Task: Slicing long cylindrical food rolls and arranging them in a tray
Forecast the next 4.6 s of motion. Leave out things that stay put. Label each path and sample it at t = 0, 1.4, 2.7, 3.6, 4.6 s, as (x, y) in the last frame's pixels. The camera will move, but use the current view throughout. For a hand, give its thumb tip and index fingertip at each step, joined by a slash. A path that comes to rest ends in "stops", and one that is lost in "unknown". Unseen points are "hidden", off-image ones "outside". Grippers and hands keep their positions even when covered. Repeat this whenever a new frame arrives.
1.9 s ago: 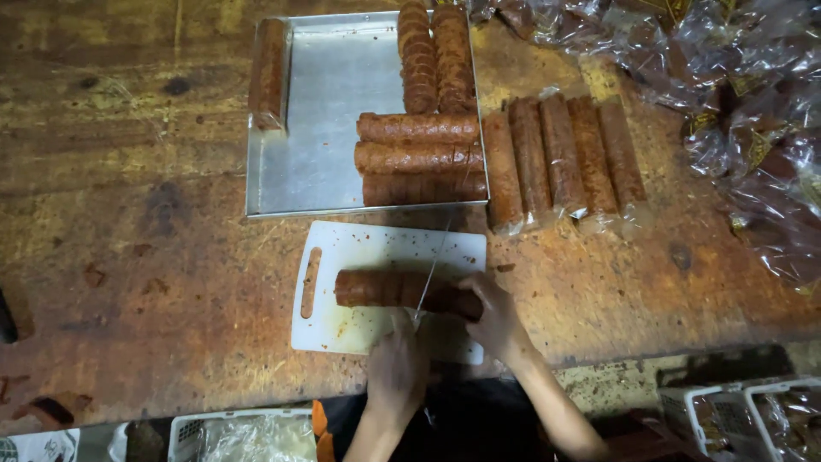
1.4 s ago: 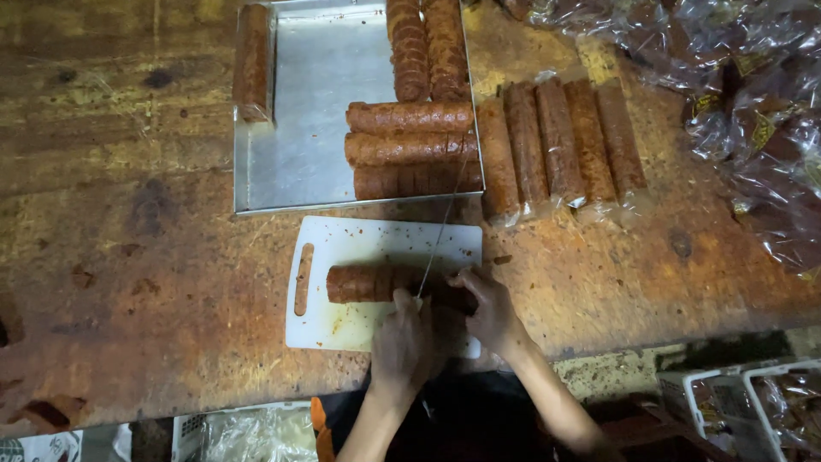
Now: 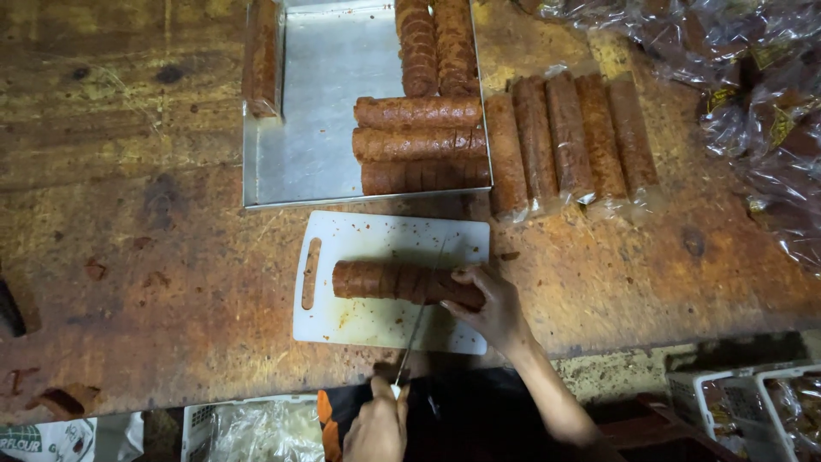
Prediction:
white-handled kitchen knife: (413, 336) (449, 276) (452, 272) (451, 273) (440, 305)
left hand: (408, 381)/(388, 399) (449, 312)/(429, 318) (451, 309)/(430, 317) (453, 305)/(431, 313) (438, 336)/(420, 347)
right hand: (445, 303)/(457, 282) (457, 316)/(468, 287) (498, 322)/(469, 292) (496, 318)/(469, 290) (462, 307)/(467, 287)

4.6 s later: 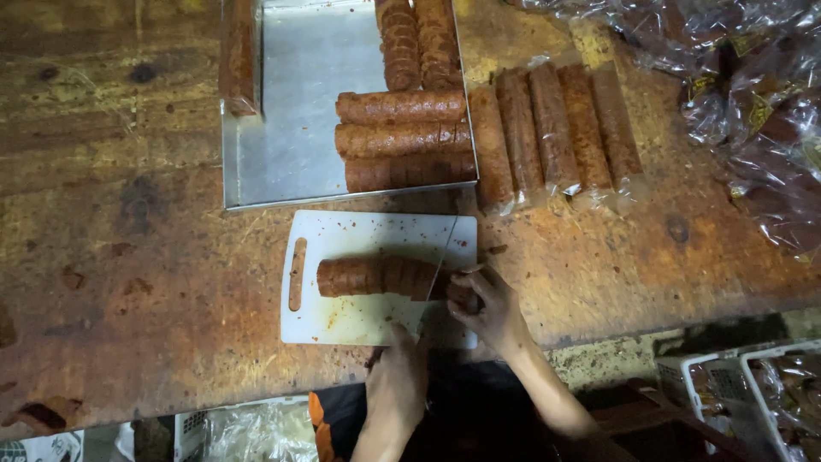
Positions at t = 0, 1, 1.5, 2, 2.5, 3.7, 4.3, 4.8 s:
white-handled kitchen knife: (428, 300) (404, 360) (420, 327) (435, 287) (463, 264) (436, 324) (422, 346) (439, 315)
left hand: (428, 331)/(409, 343) (399, 408)/(372, 428) (413, 356)/(401, 371) (432, 330)/(405, 326) (460, 315)/(436, 314) (426, 365)/(407, 381) (420, 391)/(393, 407) (436, 341)/(419, 360)
right hand: (451, 301)/(455, 281) (446, 300)/(453, 278) (452, 300)/(459, 282) (459, 306)/(461, 279) (478, 307)/(474, 289) (462, 302)/(471, 286) (465, 303)/(469, 285) (469, 305)/(480, 282)

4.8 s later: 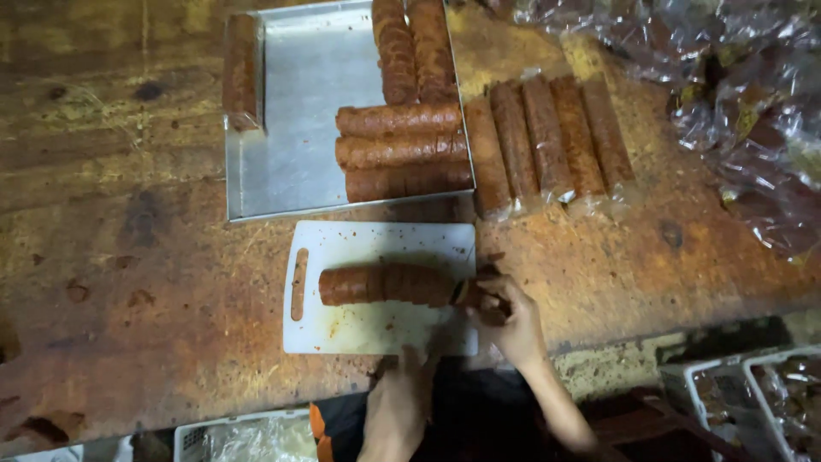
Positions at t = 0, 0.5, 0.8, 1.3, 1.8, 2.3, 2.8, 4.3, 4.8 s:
white-handled kitchen knife: (440, 323) (239, 323) (236, 300) (242, 314) stops
brown cake roll: (402, 284) (393, 284) (391, 283) (379, 271) (288, 85) (342, 40) (345, 54) stops
brown cake roll: (241, 71) (241, 71) (241, 71) (241, 71) (241, 71) (241, 71) (241, 71) (393, 264) (388, 289)
clear plastic wrapper: (242, 76) (242, 76) (242, 76) (242, 76) (242, 76) (242, 76) (242, 76) (311, 271) hidden
left hand: (438, 347)/(421, 367) (260, 361)/(243, 388) (279, 341)/(224, 353) (335, 313)/(361, 255) (313, 157)/(276, 131) (354, 83)/(344, 72) (291, 107)/(284, 99) (282, 331)/(302, 305) unknown
right hand: (470, 311)/(480, 288) (452, 315)/(448, 269) (440, 304)/(432, 263) (423, 287)/(403, 245) (325, 64)/(273, 78) (320, 23)/(327, 3) outside (392, 284)/(382, 255) (378, 314)/(354, 263)

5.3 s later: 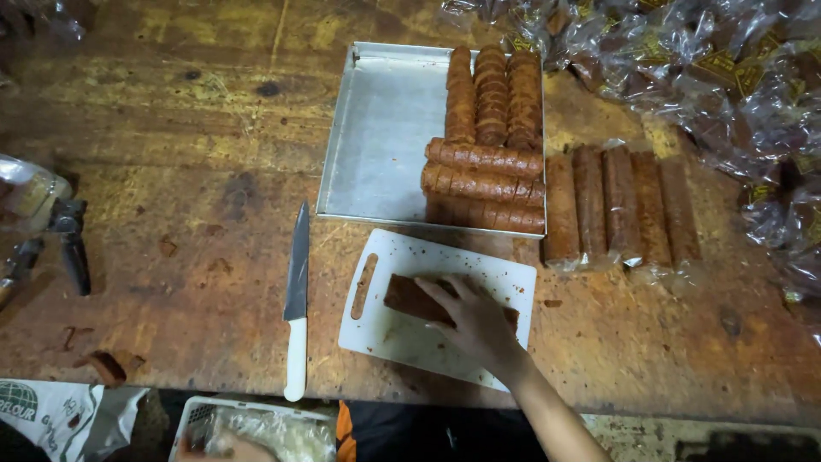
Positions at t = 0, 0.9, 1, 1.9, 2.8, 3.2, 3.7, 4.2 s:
white-handled kitchen knife: (296, 302) (410, 266) (409, 264) (392, 311) (368, 374) (386, 322) (419, 263) (411, 286)
right hand: (428, 321)/(417, 276) (434, 315)/(419, 281) (440, 316)/(422, 285) (414, 309)/(420, 284) (414, 310)/(420, 281) (431, 321)/(424, 283) (459, 314)/(440, 284) (434, 314)/(438, 284)

